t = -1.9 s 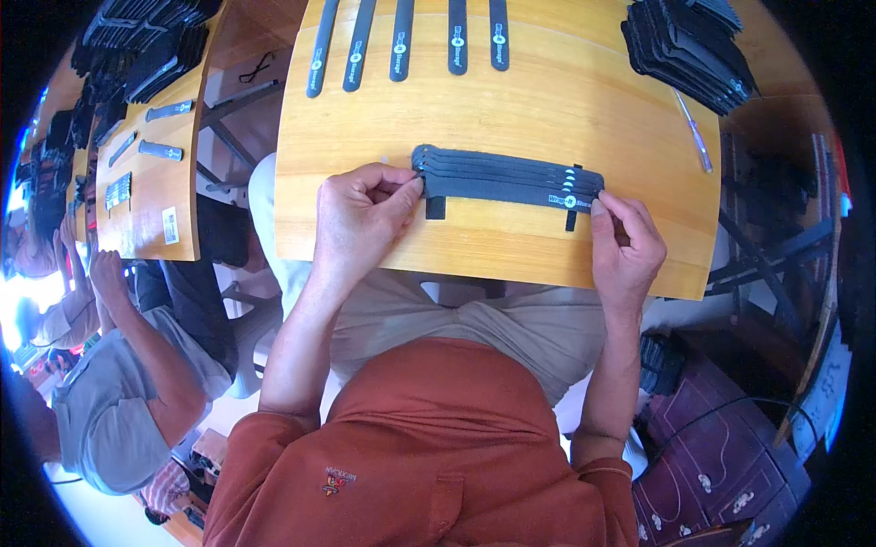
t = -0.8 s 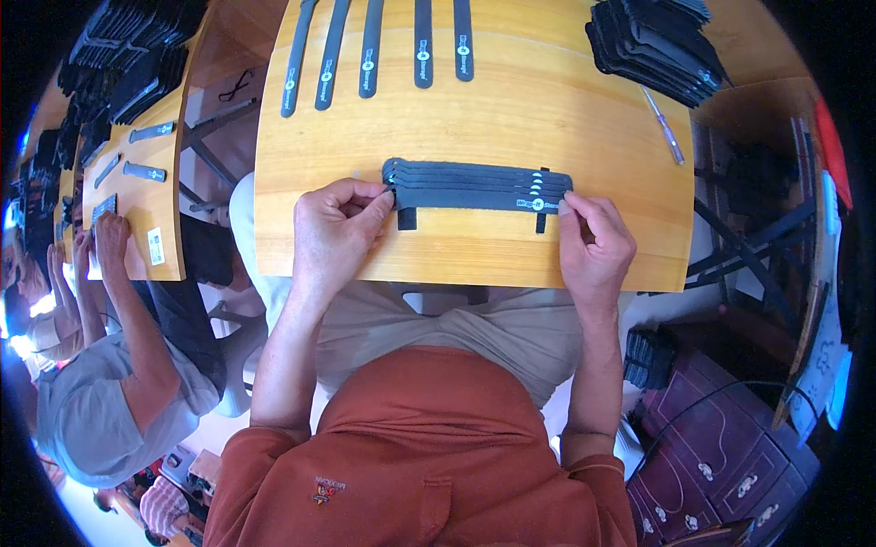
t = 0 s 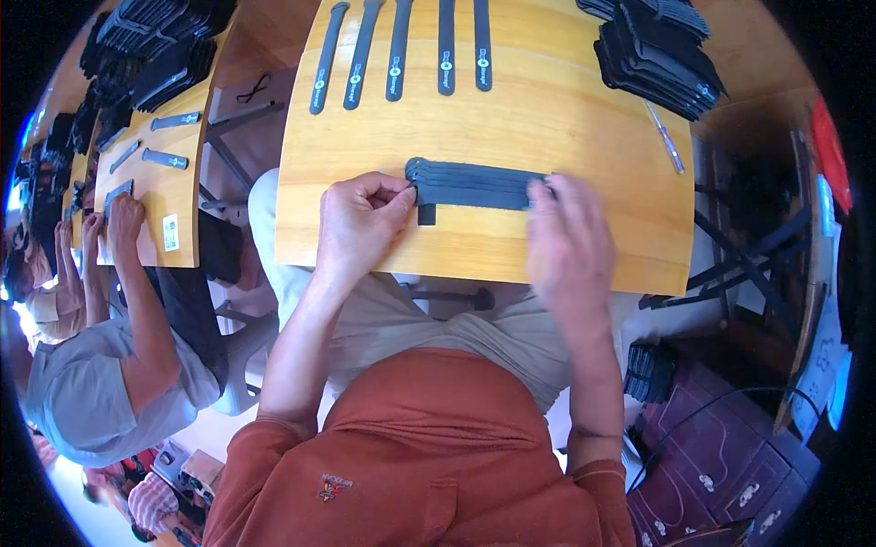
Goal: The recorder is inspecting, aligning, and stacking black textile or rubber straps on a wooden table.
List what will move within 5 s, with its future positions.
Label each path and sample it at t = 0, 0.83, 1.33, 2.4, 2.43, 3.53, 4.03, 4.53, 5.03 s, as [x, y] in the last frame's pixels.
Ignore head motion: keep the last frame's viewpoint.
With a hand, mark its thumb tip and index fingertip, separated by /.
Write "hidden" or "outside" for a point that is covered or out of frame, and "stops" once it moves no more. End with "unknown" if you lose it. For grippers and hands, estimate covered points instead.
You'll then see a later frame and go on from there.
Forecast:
black strap with logo: [482, 41] [482, 41] [482, 41] [524, 56] [530, 61] [625, 278] [564, 339] [501, 281] [501, 230]
left hand: [408, 194]/[406, 195] [396, 210]/[403, 189] [418, 232]/[422, 191] [419, 239]/[419, 194] [418, 239]/[419, 194] [551, 354]/[553, 330] [568, 302]/[569, 310] [429, 236]/[435, 229] [419, 212]/[423, 203]

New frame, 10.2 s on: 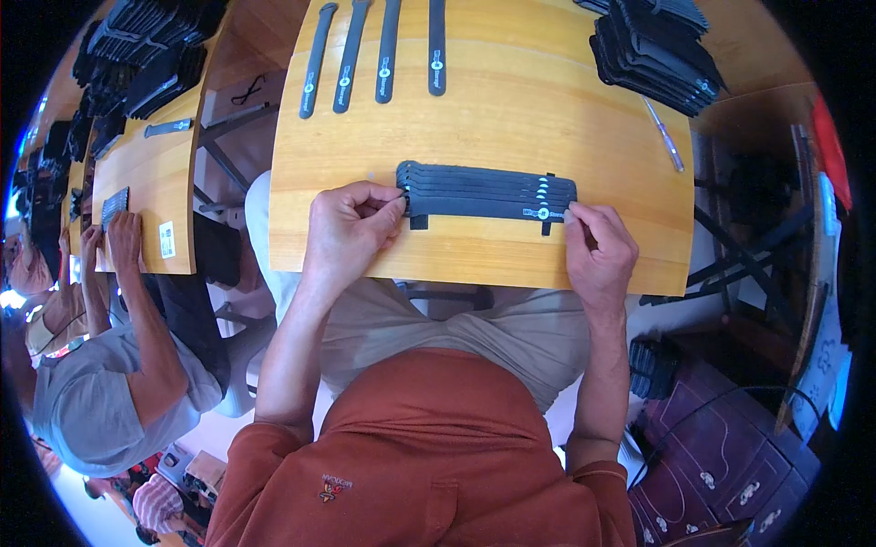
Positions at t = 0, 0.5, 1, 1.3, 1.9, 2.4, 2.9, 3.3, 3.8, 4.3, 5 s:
black strap with logo: [437, 45] [437, 45] [437, 45] [437, 45] [437, 45] [437, 45] [437, 45] [448, 43] [496, 126] [432, 276] [481, 224]
left hand: [402, 200]/[402, 200] [402, 204]/[398, 197] [403, 203]/[404, 191] [413, 205]/[408, 193] [413, 202]/[401, 192] [415, 209]/[406, 199] [404, 218]/[402, 199] [405, 220]/[402, 200] [416, 245]/[417, 219] [370, 223]/[386, 224] [402, 218]/[400, 213]
right hand: [572, 216]/[574, 209] [573, 214]/[575, 206] [574, 212]/[575, 205] [574, 211]/[574, 204] [432, 243]/[451, 196] [525, 246]/[543, 210] [458, 138]/[464, 112] [461, 103]/[464, 87] [560, 189]/[566, 161] [534, 309]/[529, 305] [571, 229]/[574, 215]

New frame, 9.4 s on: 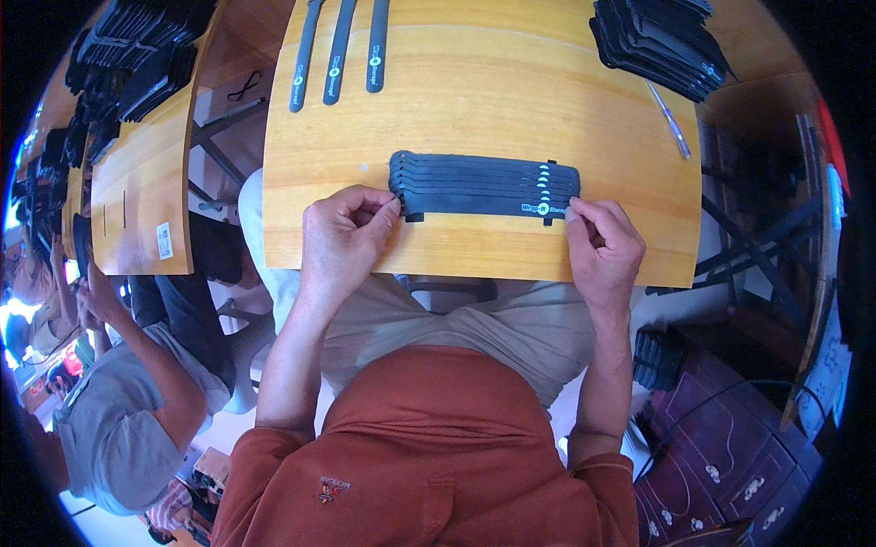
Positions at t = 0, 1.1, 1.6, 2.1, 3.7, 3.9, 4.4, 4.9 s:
black strap with logo: [378, 42] [378, 42] [378, 42] [378, 42] [370, 32] [404, 24] [414, 253] [417, 245]
left hand: [393, 205]/[392, 207] [396, 208]/[389, 204] [399, 202]/[393, 195] [423, 199]/[395, 197] [409, 205]/[402, 196] [412, 208]/[402, 199] [387, 210]/[409, 191] [346, 197]/[356, 198]
right hand: [574, 213]/[574, 205] [575, 212]/[575, 203] [574, 211]/[574, 203] [539, 216]/[541, 193] [391, 93]/[393, 69] [417, 84]/[414, 70] [502, 310]/[504, 304] [539, 275]/[545, 263]

